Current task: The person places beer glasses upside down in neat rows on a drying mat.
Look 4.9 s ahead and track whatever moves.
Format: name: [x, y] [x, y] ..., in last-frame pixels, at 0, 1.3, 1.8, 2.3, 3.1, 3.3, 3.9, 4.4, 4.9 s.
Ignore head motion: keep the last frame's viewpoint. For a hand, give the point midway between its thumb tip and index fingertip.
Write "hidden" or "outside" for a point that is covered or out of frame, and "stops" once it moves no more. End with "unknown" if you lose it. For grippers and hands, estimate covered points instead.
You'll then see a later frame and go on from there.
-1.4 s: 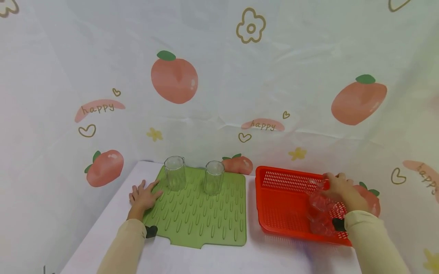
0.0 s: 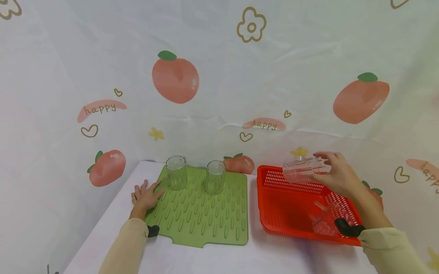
clear glass beer mug: [306, 170] [262, 175] [241, 181] [223, 192] [202, 202] [199, 203] [189, 204] [183, 201] [180, 200]
right hand: [310, 166] [274, 174] [254, 183] [234, 193] [213, 202] [210, 203] [201, 203] [193, 200] [190, 200]

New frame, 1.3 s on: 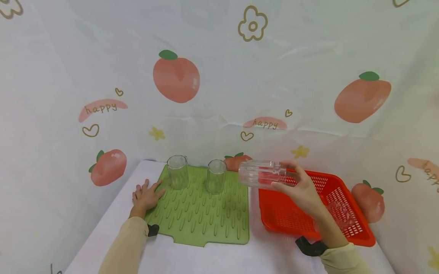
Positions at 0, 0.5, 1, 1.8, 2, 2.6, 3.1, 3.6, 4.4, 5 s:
clear glass beer mug: [263, 174] [242, 181] [224, 191] [203, 201] [200, 202] [191, 203] [184, 200] [181, 200] [178, 196] [177, 197]
right hand: [275, 174] [256, 182] [235, 193] [214, 201] [211, 202] [202, 202] [194, 200] [191, 199] [190, 194] [187, 201]

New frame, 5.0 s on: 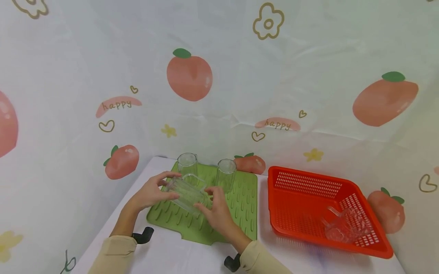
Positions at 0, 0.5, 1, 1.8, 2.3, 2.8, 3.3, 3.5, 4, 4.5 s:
clear glass beer mug: [187, 195] [186, 194] [187, 194] [188, 195] [182, 198] [179, 196] stops
left hand: [177, 187] [181, 187] [175, 178] [164, 183] [165, 186] stops
right hand: [196, 199] [187, 202] [188, 199] [186, 199] [179, 201] [176, 199] [176, 201] [176, 201] [177, 199] [186, 196]

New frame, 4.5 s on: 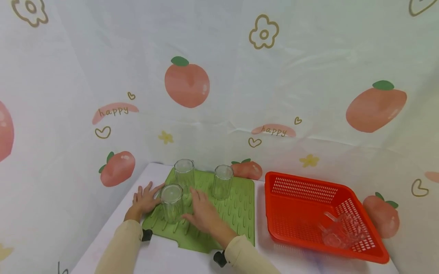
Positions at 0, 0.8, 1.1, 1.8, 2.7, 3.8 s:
right hand: [183, 203] [196, 197] [207, 193] [242, 186] [289, 187] [334, 212]

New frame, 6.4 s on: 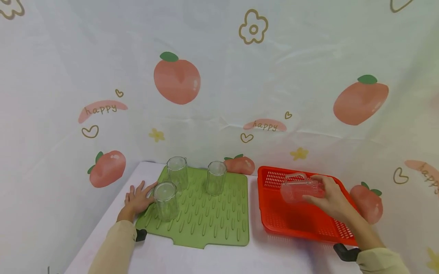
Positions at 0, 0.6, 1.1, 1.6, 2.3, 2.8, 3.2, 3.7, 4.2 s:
clear glass beer mug: [303, 190] [291, 186] [283, 186] [273, 183] [239, 187] [226, 193] [218, 196] [215, 198] [214, 198]
left hand: [152, 192] [152, 192] [152, 192] [152, 192] [152, 192] [152, 192] [149, 187] [144, 168] [172, 172]
right hand: [307, 189] [299, 186] [292, 186] [279, 183] [247, 188] [232, 193] [225, 196] [221, 198] [220, 198]

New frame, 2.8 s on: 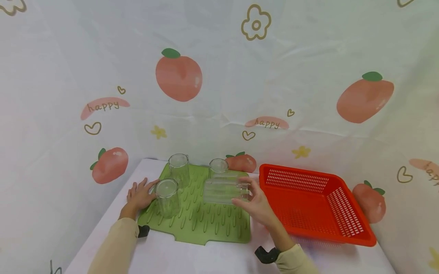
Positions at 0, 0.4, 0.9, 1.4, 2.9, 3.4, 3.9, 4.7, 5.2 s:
clear glass beer mug: [227, 191] [219, 194] [216, 195] [215, 196] [216, 199] [214, 200] stops
left hand: [154, 189] [151, 184] [146, 165] [174, 169] [201, 198] [201, 198] [203, 198] [206, 194] [171, 167]
right hand: [233, 191] [226, 194] [222, 196] [222, 196] [224, 196] [222, 197] [217, 203] [208, 202] [209, 203]

